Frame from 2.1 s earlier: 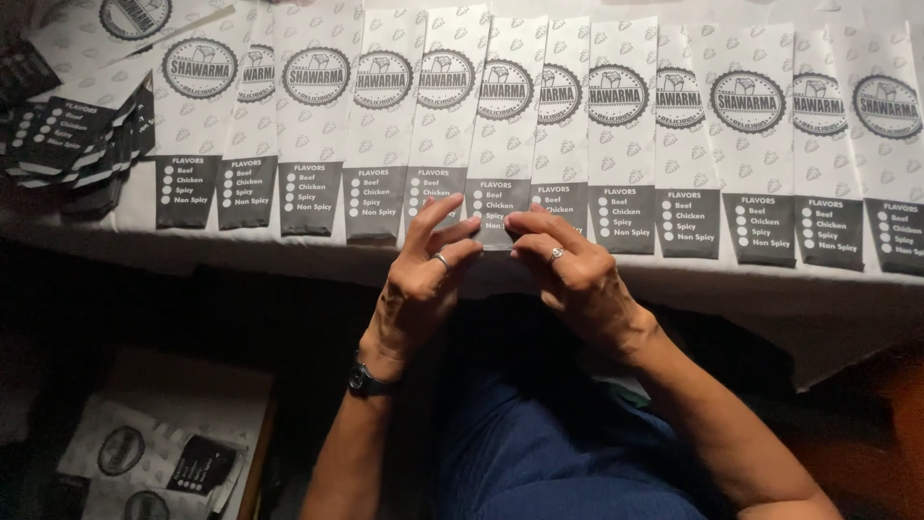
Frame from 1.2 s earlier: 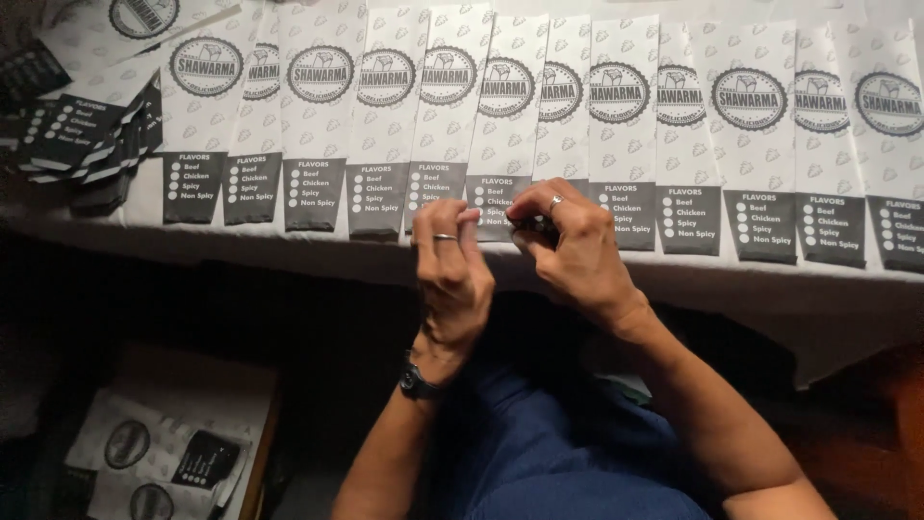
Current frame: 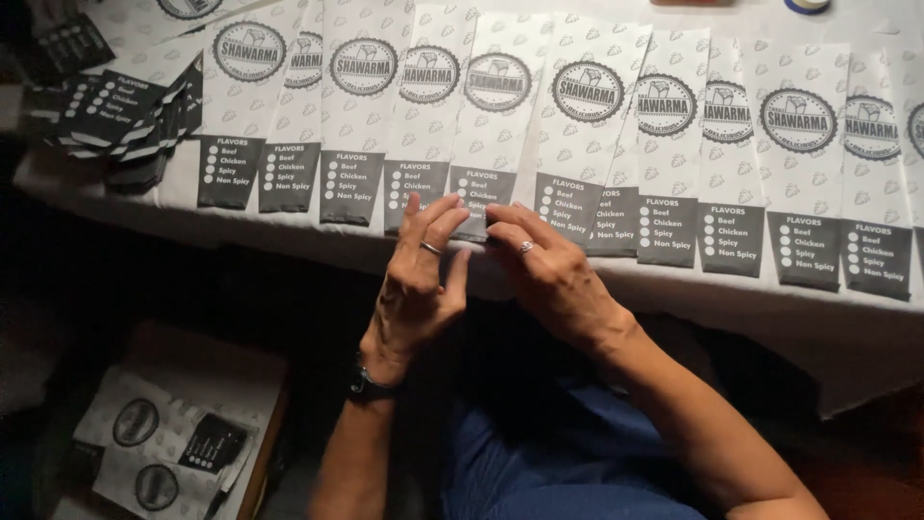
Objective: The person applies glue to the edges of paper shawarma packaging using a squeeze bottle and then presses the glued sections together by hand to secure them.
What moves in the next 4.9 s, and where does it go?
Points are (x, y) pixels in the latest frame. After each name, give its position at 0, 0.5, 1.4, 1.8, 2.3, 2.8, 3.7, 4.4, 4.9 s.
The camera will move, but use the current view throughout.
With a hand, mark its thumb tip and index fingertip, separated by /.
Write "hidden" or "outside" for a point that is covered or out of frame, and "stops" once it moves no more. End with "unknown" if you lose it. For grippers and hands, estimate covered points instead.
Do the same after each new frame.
shawarma paper bag: (423, 114) (423, 114) (423, 114) (423, 114) (422, 114) (430, 121) (430, 122) (451, 116) (460, 184)
shawarma paper bag: (492, 123) (493, 128) (492, 132) (494, 129) (515, 122) stops
left hand: (469, 245)/(468, 208) (462, 242)/(458, 239) (493, 229)/(453, 205) (437, 223)/(456, 211) (398, 233)/(392, 212) (399, 238)/(399, 234) (379, 219)/(379, 204) (321, 230)/(311, 207) (334, 225)/(330, 223)
right hand: (503, 246)/(489, 234) (501, 242)/(504, 246) (498, 238)/(502, 230) (500, 241)/(500, 225) (429, 236)/(418, 221) (440, 238)/(440, 237) (446, 217)/(440, 218) (416, 222)/(402, 206) (375, 228)/(374, 230)

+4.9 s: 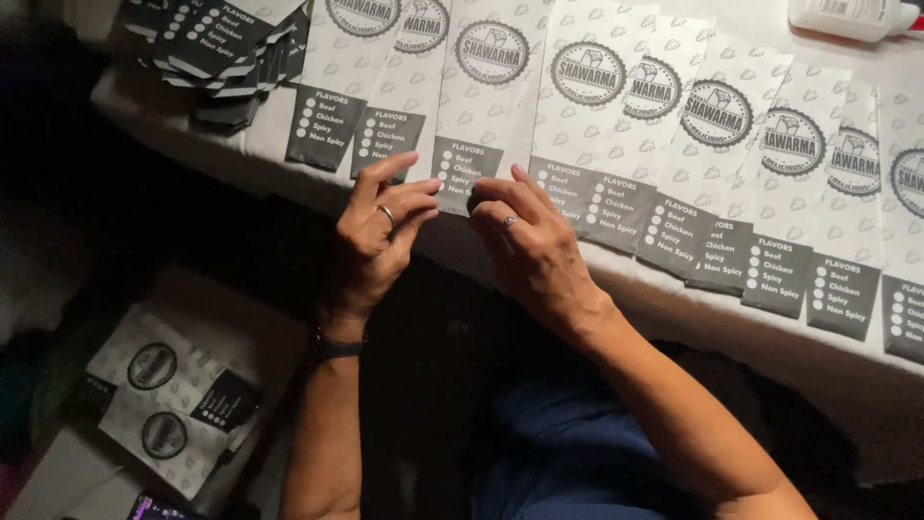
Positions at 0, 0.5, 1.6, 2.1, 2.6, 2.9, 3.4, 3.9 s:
shawarma paper bag: (409, 64) (409, 64) (408, 65) (433, 76) (432, 81) (433, 82) (433, 78) (464, 85)
shawarma paper bag: (482, 94) (480, 94) (558, 95) stops
left hand: (440, 205)/(438, 202) (441, 197)/(416, 188) (412, 203)/(393, 163) (385, 195)/(381, 173) (388, 178)/(372, 184) (377, 180)/(364, 157) (381, 175)/(355, 143) (271, 169)/(278, 130)
right hand: (477, 216)/(476, 218) (470, 204)/(482, 206) (479, 202)/(469, 180) (416, 198)/(413, 193) (417, 190)/(425, 194) (406, 187)/(419, 167) (433, 196)/(420, 172) (432, 194)/(384, 152)

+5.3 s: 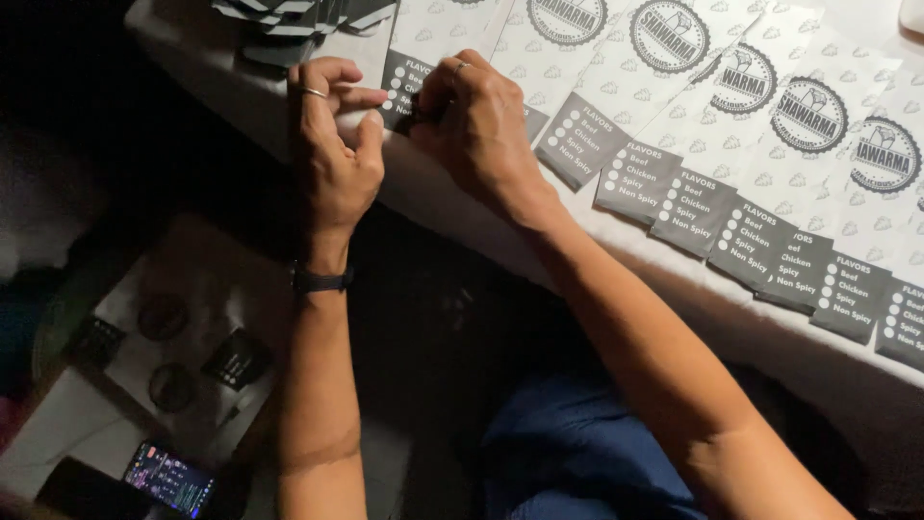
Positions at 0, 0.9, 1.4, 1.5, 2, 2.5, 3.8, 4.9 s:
shawarma paper bag: (440, 32) (436, 4) (486, 35) (486, 36) (486, 36) (486, 36) (531, 40) hidden
shawarma paper bag: (543, 58) (543, 58) (543, 58) (543, 58) (543, 58) (543, 58) (526, 107) hidden
stack of shawarma paper bags: hidden hidden hidden hidden hidden hidden (901, 218) (839, 174)
left hand: (360, 112)/(359, 83) (376, 89)/(351, 63) (464, 162)/(462, 122) (562, 206)/(562, 190) (772, 444)/(764, 410) (718, 424)/(767, 425) (645, 61)/outside (847, 144)/(771, 74)
right hand: (426, 130)/(427, 112) (412, 121)/(433, 113) (540, 152)/(537, 92) (621, 212)/(650, 174) (777, 440)/(772, 429) (781, 470)/(773, 459) outside (908, 205)/outside

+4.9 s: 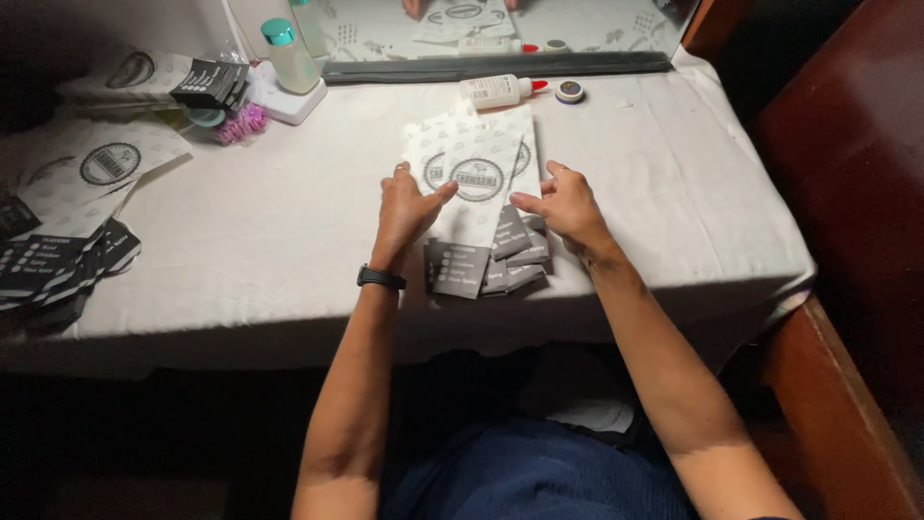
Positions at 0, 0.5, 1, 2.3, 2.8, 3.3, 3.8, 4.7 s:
stack of shawarma paper bags: (476, 199) (496, 146) (457, 167) (496, 180) (496, 185) (493, 184) (497, 190) (498, 194)
left hand: (456, 185)/(404, 168) (451, 152)/(433, 162) (454, 171)/(443, 163) (437, 215)/(389, 165) (450, 210)/(406, 168) (454, 216)/(409, 170) (460, 222)/(416, 184) (434, 210)/(416, 173)
right hand: (513, 198)/(554, 167) (511, 164)/(503, 62) (504, 168)/(511, 148) (592, 167)/(602, 155) (628, 139)/(604, 138) (601, 158)/(611, 147) (613, 187)/(614, 169) (609, 168)/(616, 162)

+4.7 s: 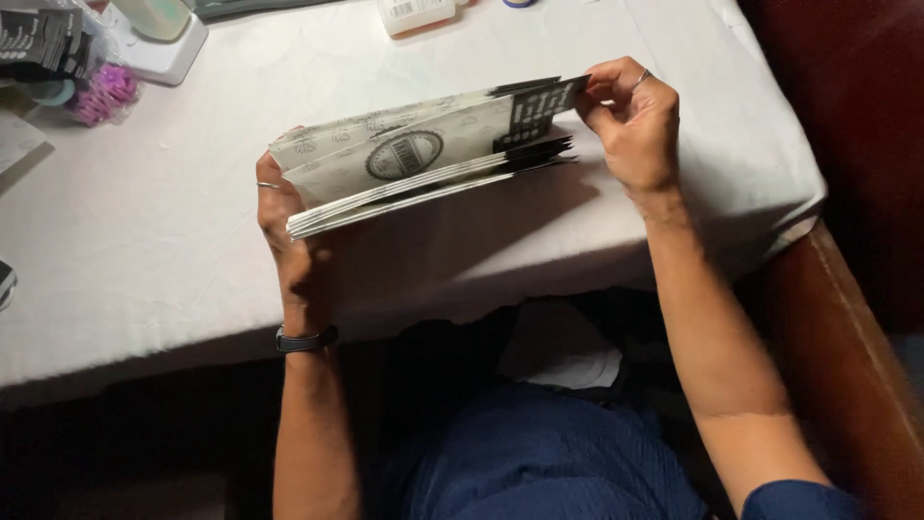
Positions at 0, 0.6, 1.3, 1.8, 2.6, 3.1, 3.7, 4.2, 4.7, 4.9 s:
left hand: (326, 205)/(306, 146) (334, 208)/(310, 158) (350, 216)/(314, 148) (366, 194)/(305, 139) (363, 189)/(315, 144) (374, 188)/(308, 137) (364, 185)/(306, 136) stops
right hand: (572, 95)/(580, 86) (562, 105)/(564, 97) (565, 100)/(566, 99) (570, 89)/(571, 82) (568, 110)/(567, 104) (566, 108)/(568, 104) (569, 123)/(566, 118) (572, 133)/(567, 124) (563, 129)/(565, 119) (584, 128)/(577, 124)

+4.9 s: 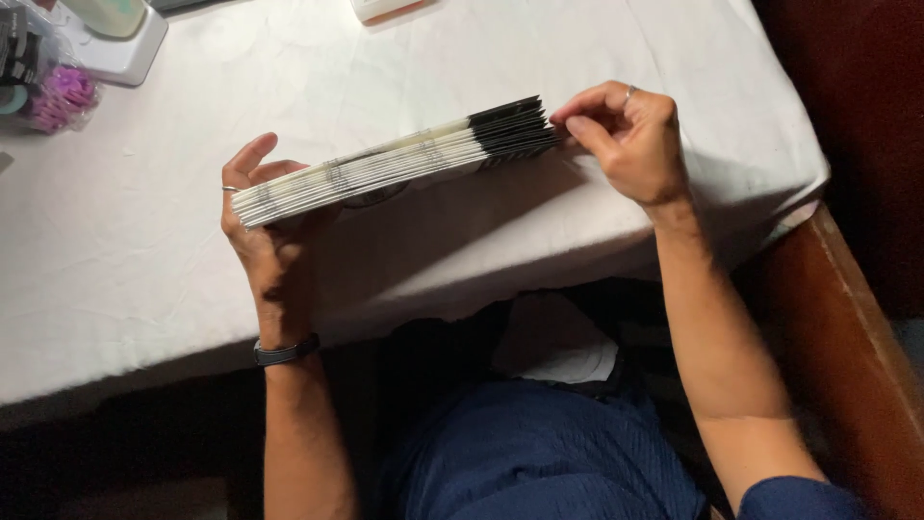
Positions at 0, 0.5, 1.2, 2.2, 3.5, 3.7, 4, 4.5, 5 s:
stack of shawarma paper bags: (394, 163) (395, 160) (415, 200) (468, 283) (523, 488) (502, 479) (467, 465) (439, 455) (390, 455)
left hand: (336, 188)/(270, 140) (338, 189)/(274, 141) (373, 248)/(300, 193) (300, 312)/(236, 253) (541, 455)/(542, 465) (496, 436)/(487, 436) (470, 448)/(489, 457) (426, 451)/(404, 446) (399, 441)/(380, 422)
right hand: (567, 119)/(559, 115) (554, 175)/(568, 62) (557, 206)/(587, 98) (653, 246)/(676, 177) (564, 485)/(568, 457) (612, 427)/(603, 450) (505, 460)/(494, 449) (503, 444)/(490, 422) (419, 425)/(393, 416)

